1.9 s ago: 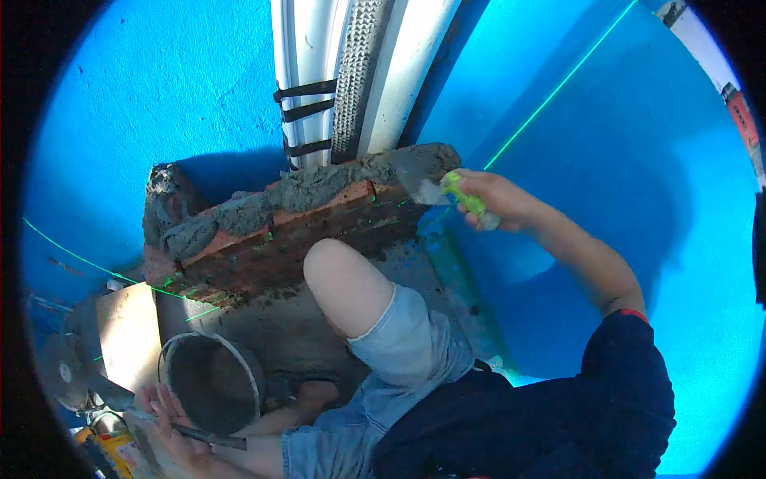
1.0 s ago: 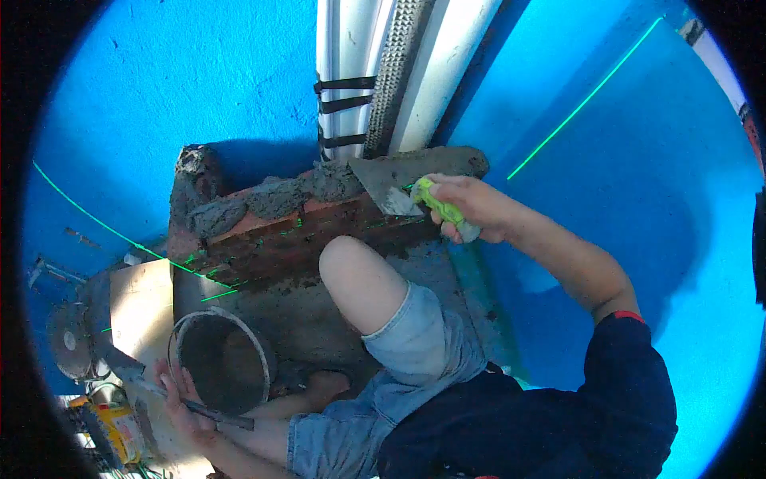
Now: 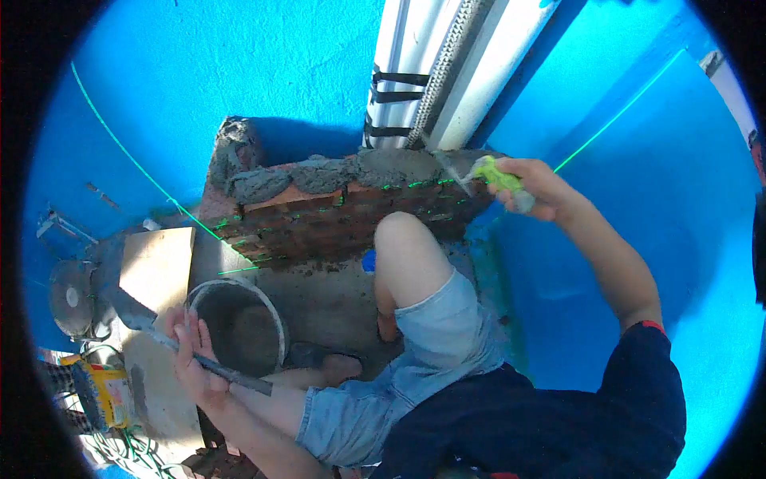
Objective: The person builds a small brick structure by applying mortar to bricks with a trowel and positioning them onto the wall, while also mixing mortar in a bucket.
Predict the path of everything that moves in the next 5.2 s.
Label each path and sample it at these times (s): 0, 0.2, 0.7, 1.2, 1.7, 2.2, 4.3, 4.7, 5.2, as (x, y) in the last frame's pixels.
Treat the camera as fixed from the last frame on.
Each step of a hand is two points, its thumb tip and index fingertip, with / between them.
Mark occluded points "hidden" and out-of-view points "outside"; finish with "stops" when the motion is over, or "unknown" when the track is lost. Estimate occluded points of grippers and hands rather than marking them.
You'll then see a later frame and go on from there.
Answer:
wide trowel with green handle: (469, 177) (390, 194) (266, 215) (218, 221) (292, 177) (411, 167) (341, 152) (308, 164) (304, 156)
narrow all-metal brick trowel: (182, 348) (183, 344) (187, 325) (180, 324) (181, 318) (192, 318) (194, 314) (193, 309) (192, 316)
left hand: (173, 329)/(171, 311) (177, 325)/(174, 308) (188, 304)/(185, 288) (182, 306)/(179, 292) (186, 298)/(183, 284) (190, 300)/(186, 277) (201, 294)/(192, 280) (197, 289)/(195, 277) (195, 296)/(191, 283)
right hand: (501, 165)/(487, 172) (406, 190)/(398, 195) (264, 239)/(272, 234) (221, 257)/(221, 244) (294, 172)/(310, 174) (433, 164)/(417, 156) (382, 171)/(370, 160) (352, 186)/(338, 169) (349, 203)/(341, 176)

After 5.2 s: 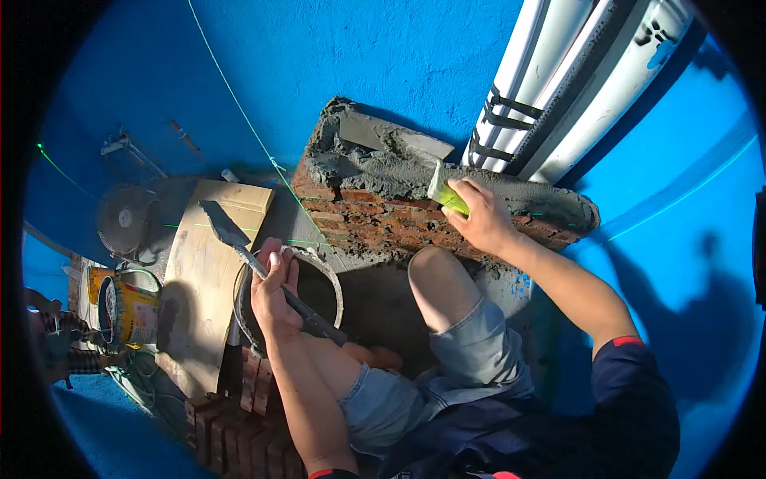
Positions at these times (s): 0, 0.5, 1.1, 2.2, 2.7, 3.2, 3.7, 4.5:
wide trowel with green handle: (416, 156) (378, 224) (516, 239) (601, 210) (574, 240) (450, 139) (372, 99) (373, 119)
narrow all-metal brick trowel: (263, 273) (241, 297) (252, 283) (261, 282) (244, 300) (286, 283) (291, 258) (295, 245)
left hand: (273, 255)/(271, 242) (248, 278)/(245, 266) (262, 261)/(257, 245) (269, 265)/(265, 244) (254, 279)/(254, 262) (283, 263)/(291, 249) (290, 234)/(293, 226) (299, 225)/(300, 219)
right hand: (449, 212)/(447, 184) (408, 261)/(408, 255) (540, 282)/(531, 269) (614, 252)/(616, 238) (595, 290)/(599, 271) (496, 167)/(501, 165) (397, 104)/(403, 96) (382, 99)/(400, 110)

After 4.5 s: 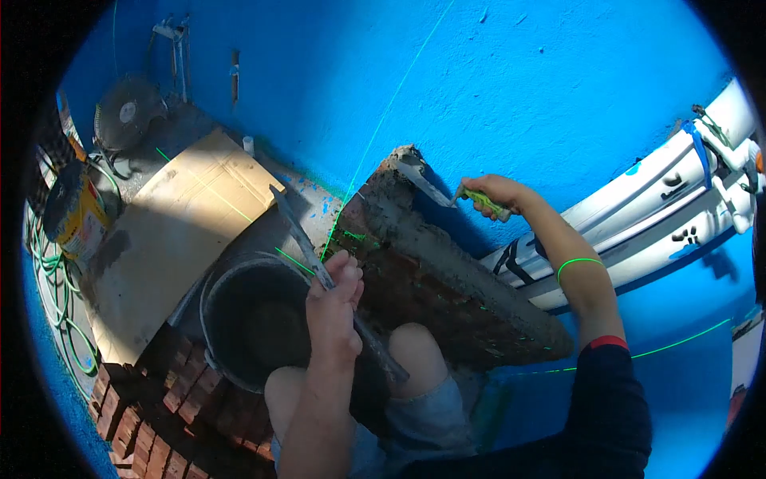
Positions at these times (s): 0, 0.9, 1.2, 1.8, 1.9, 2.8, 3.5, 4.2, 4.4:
wide trowel with green handle: (443, 192) (433, 193) (448, 169) (470, 151) (476, 159) (458, 216) (474, 213) (468, 228) (443, 238)
left hand: (348, 267)/(342, 256) (354, 260)/(347, 250) (345, 259)/(339, 249) (341, 257)/(336, 246) (340, 257)/(335, 246) (354, 255)/(349, 245) stops
right hand: (464, 180)/(469, 197) (471, 207)/(469, 186) (472, 185)/(475, 170) (483, 181)/(495, 167) (487, 193)/(500, 182) (481, 243)/(487, 225) (492, 246)/(499, 227) (492, 279)/(491, 249) (472, 287)/(470, 259)

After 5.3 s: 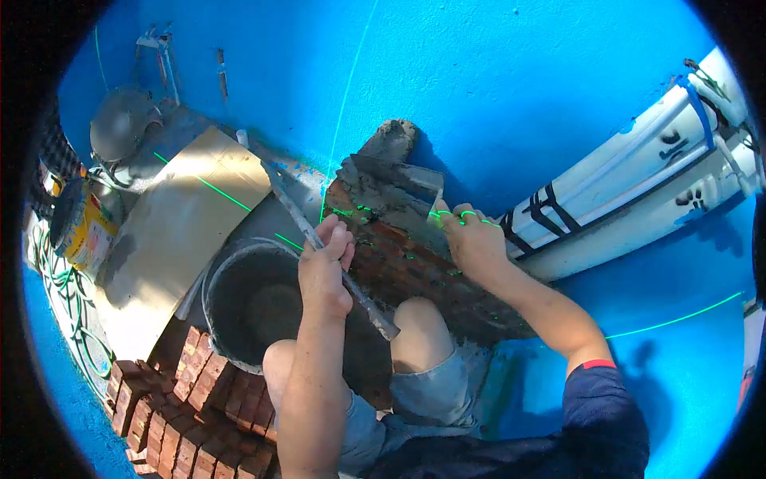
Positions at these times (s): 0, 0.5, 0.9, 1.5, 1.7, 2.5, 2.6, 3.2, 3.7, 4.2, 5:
wide trowel with green handle: (413, 189) (407, 181) (421, 146) (390, 135) (395, 121) (368, 147) (376, 136) (359, 112) (410, 90) (469, 160) (415, 258)
narrow all-metal brick trowel: (321, 248) (323, 249) (321, 249) (320, 247) (314, 246) (315, 244) (318, 246) (325, 237) (312, 237) (284, 251) (248, 267)
left hand: (340, 227)/(334, 218) (345, 227)/(338, 218) (346, 231)/(340, 220) (341, 231)/(335, 220) (334, 229)/(328, 217) (334, 228)/(329, 217) (336, 229)/(331, 218) (346, 223)/(339, 213) (335, 223)/(330, 214) (304, 234)/(299, 221) (249, 238)/(248, 227)
right hand: (459, 230)/(444, 205) (451, 228)/(440, 205) (457, 196)/(454, 180) (394, 115)/(409, 120) (405, 108)/(416, 109) (379, 119)/(387, 129) (395, 111)/(399, 122) (381, 100)/(382, 100) (442, 81)/(430, 77) (502, 172)/(501, 165) (486, 300)/(477, 285)

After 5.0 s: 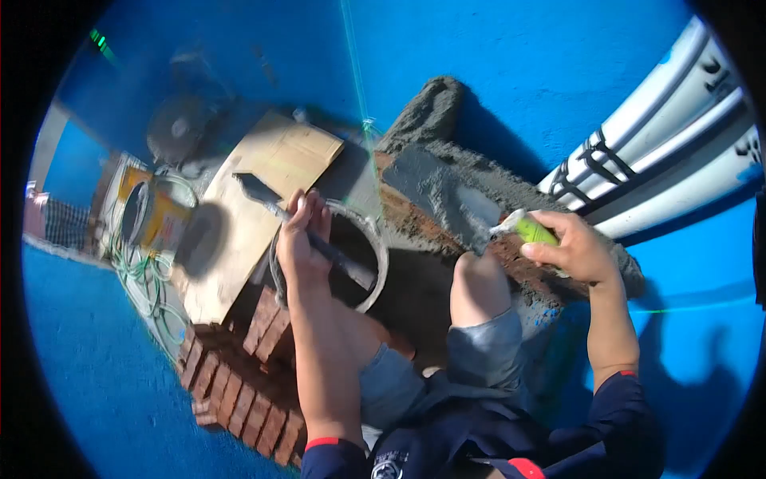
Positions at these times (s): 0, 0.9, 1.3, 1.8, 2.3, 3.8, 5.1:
wide trowel with green handle: (461, 210) (361, 266) stops
narrow all-metal brick trowel: (299, 229) (380, 220) (435, 202) (494, 232) (548, 242) (569, 266) (507, 255)
red clay brick: (275, 332) (275, 332) (275, 332) (275, 332) (275, 332) (307, 348) (395, 306)
left hand: (297, 203)/(297, 194) (410, 237)/(409, 234) (439, 290)/(430, 265) (445, 285)/(433, 264) (406, 281)/(405, 271) (314, 352)/(304, 340) (379, 328)/(372, 286)
right hand: (522, 250)/(515, 234) (424, 263)/(427, 254) (461, 232)/(466, 245) (514, 261)/(519, 274) (527, 285)/(530, 303) (560, 306)/(562, 327) (483, 363)/(466, 314)

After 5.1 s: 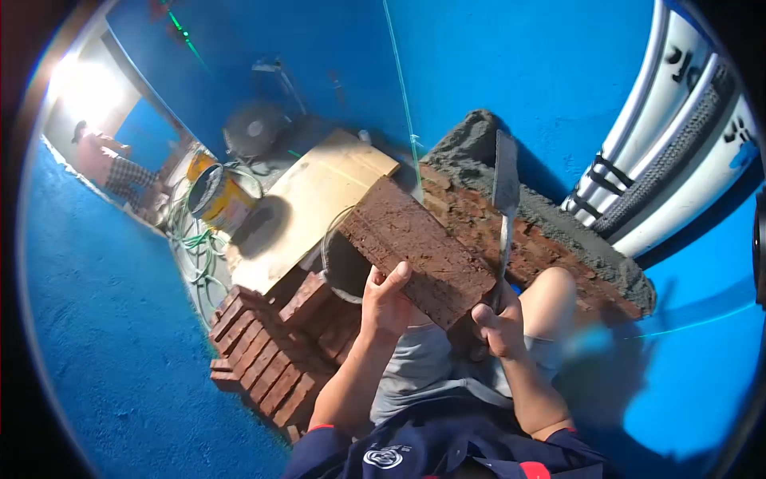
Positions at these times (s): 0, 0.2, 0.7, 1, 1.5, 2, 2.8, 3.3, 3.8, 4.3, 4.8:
narrow all-metal brick trowel: (506, 228) (573, 225) (567, 165) (536, 153) (521, 156) (519, 153) (516, 149) (484, 143) (481, 153) stops
red clay brick: (416, 251) (490, 233) (505, 166) (483, 156) (474, 159) (469, 160) (465, 155) (465, 157) (468, 159) stops
left hand: (402, 267)/(405, 244) (483, 253)/(476, 234) (501, 171)/(501, 190) (483, 156)/(483, 185) (470, 159)/(469, 185) (470, 161)/(468, 182) (484, 187)/(440, 151) (487, 188)/(441, 154) stops
right hand: (478, 309)/(474, 279) (537, 282)/(534, 272) (550, 180)/(551, 183) (522, 160)/(528, 168) (505, 162)/(517, 172) (505, 163)/(518, 176) (535, 186)/(536, 173) (511, 179)/(507, 161) (516, 182)/(511, 168) (516, 179)/(513, 167) (510, 185)/(505, 171)

